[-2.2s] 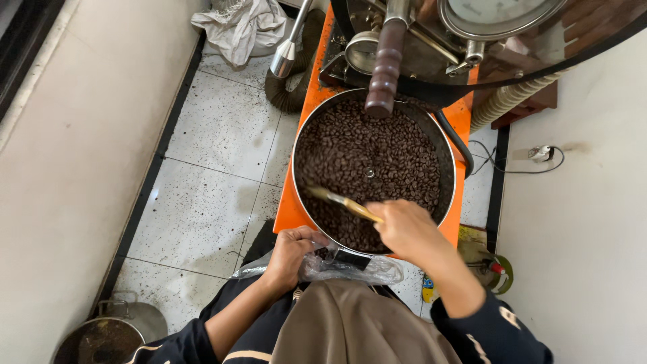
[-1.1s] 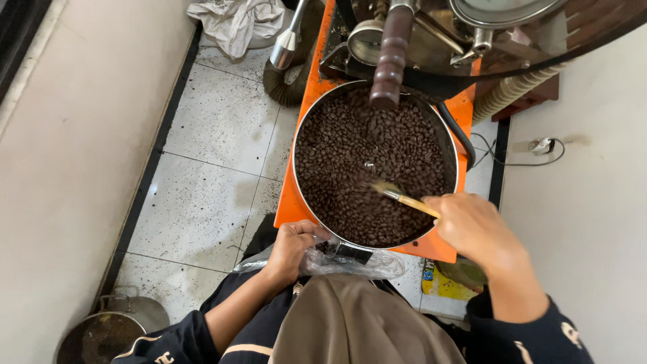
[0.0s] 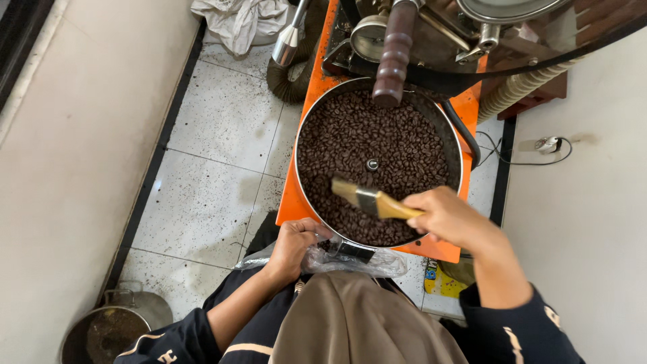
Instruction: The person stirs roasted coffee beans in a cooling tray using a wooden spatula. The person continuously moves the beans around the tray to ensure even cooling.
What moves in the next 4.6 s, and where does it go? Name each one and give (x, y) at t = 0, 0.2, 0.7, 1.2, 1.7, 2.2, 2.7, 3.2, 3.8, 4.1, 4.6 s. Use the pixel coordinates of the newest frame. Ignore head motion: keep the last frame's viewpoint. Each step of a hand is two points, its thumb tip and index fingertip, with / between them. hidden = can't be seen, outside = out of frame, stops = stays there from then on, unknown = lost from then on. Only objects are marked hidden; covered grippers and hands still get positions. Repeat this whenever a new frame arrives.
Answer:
wooden-handled brush: (382, 204) (397, 208) (380, 168) (383, 211) (409, 160) (439, 147) (418, 194) (382, 205) (397, 211) (381, 124) (406, 181)
right hand: (412, 223)/(398, 213) (429, 217)/(416, 212) (423, 196)/(394, 165) (425, 225)/(392, 204) (441, 188)/(427, 167) (474, 174)/(457, 151) (467, 221)/(432, 205) (419, 224)/(389, 219) (450, 223)/(405, 209) (419, 135)/(399, 126) (462, 198)/(437, 189)

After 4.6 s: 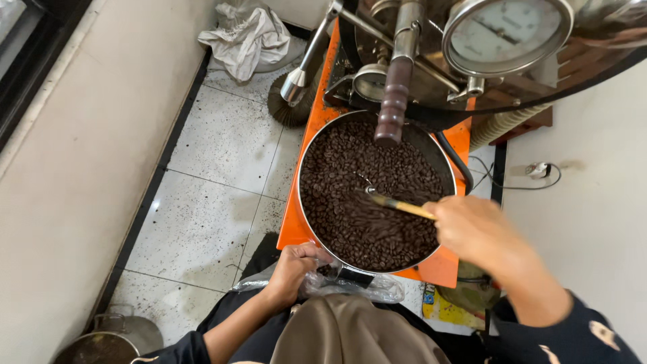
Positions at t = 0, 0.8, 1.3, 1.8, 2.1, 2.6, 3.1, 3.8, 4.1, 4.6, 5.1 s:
wooden-handled brush: (403, 206) (408, 234) (360, 185) (411, 194) (420, 213) (404, 224) (386, 224) (394, 164) (424, 194) (427, 228) (394, 229)
right hand: (457, 223)/(433, 215) (454, 238)/(424, 239) (412, 191)/(377, 180) (456, 209)/(432, 195) (474, 224)/(441, 209) (435, 232)/(422, 235) (423, 244)/(395, 227) (436, 175)/(402, 161) (465, 210)/(448, 202) (478, 235)/(445, 228) (434, 247)/(410, 242)

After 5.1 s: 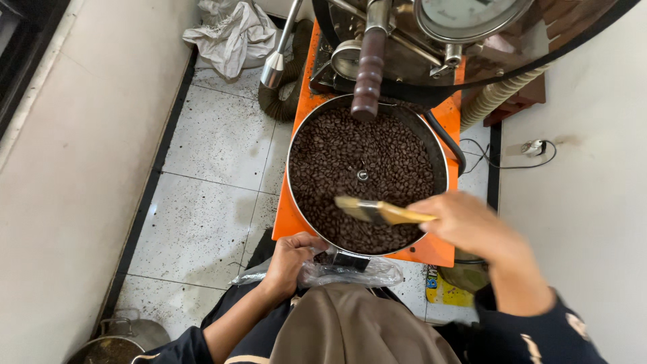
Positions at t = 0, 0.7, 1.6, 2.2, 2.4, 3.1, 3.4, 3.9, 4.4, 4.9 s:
wooden-handled brush: (386, 212) (370, 197) (403, 208) (405, 210) (393, 221) (366, 209) (372, 163) (409, 172) (423, 209) (410, 212)
right hand: (426, 228)/(403, 224) (425, 212)/(385, 196) (461, 220)/(424, 201) (442, 215)/(423, 203) (430, 226)/(412, 217) (404, 221)/(382, 210) (423, 176)/(395, 163) (447, 191)/(434, 178) (476, 215)/(444, 207) (448, 221)/(430, 212)

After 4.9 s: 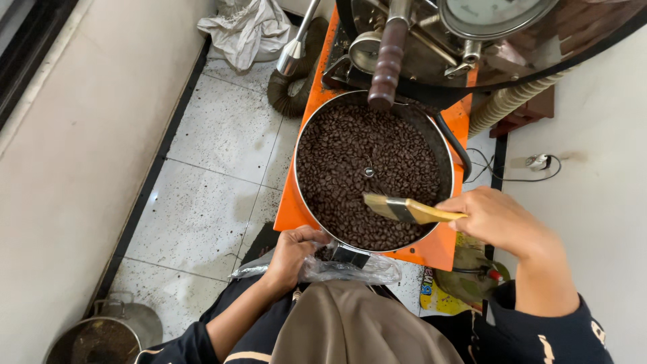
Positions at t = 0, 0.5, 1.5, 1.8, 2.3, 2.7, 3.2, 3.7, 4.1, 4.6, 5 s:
wooden-handled brush: (412, 210) (393, 196) (359, 155) (398, 137) (405, 185) (401, 216) (369, 216) (363, 209) (376, 137) (408, 179) (417, 211)
right hand: (450, 221)/(432, 212) (435, 214)/(420, 198) (395, 169)/(382, 157) (427, 154)/(413, 135) (446, 206)/(429, 191) (426, 223)/(421, 231) (402, 231)/(385, 225) (396, 225)/(381, 216) (419, 154)/(399, 140) (444, 203)/(426, 196) (464, 224)/(453, 229)

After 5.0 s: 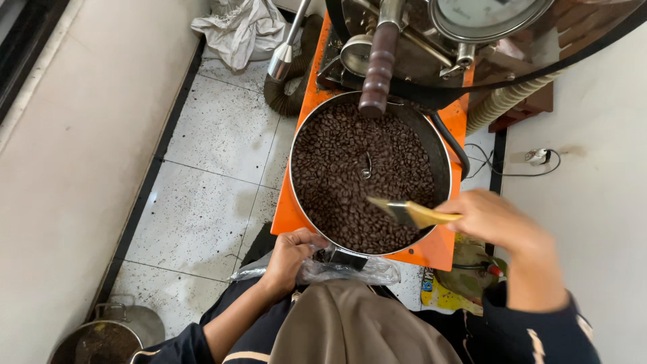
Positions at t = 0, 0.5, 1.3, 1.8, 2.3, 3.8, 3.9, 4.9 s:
wooden-handled brush: (413, 214) (386, 215) (399, 144) (414, 194) (385, 210) (371, 141) (388, 143) (386, 205)
right hand: (461, 228)/(450, 233) (420, 224)/(406, 226) (434, 162)/(413, 144) (456, 214)/(435, 198) (419, 226)/(403, 220) (408, 159)/(384, 135) (422, 159)/(401, 139) (423, 227)/(401, 209)

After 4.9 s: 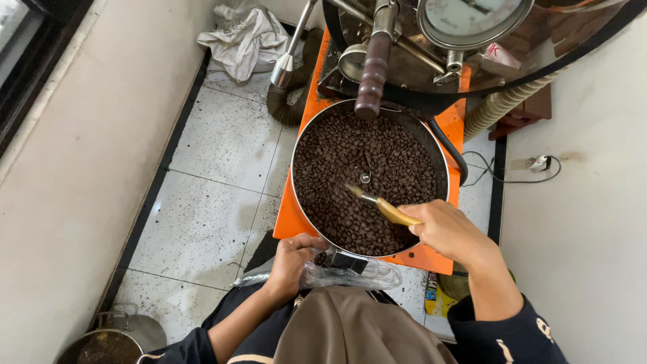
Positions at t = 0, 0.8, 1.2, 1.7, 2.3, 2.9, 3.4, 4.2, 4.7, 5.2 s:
wooden-handled brush: (385, 207) (375, 200) (348, 178) (395, 154) (413, 208) (381, 204) (349, 198) (362, 225) (370, 225) (375, 143)
right hand: (421, 227)/(399, 211) (410, 229)/(388, 207) (382, 208)/(362, 182) (425, 185)/(411, 158) (446, 237)/(429, 213) (417, 229)/(397, 207) (380, 222)/(360, 199) (398, 243)/(381, 229) (410, 242)/(388, 223) (414, 173)/(380, 149)

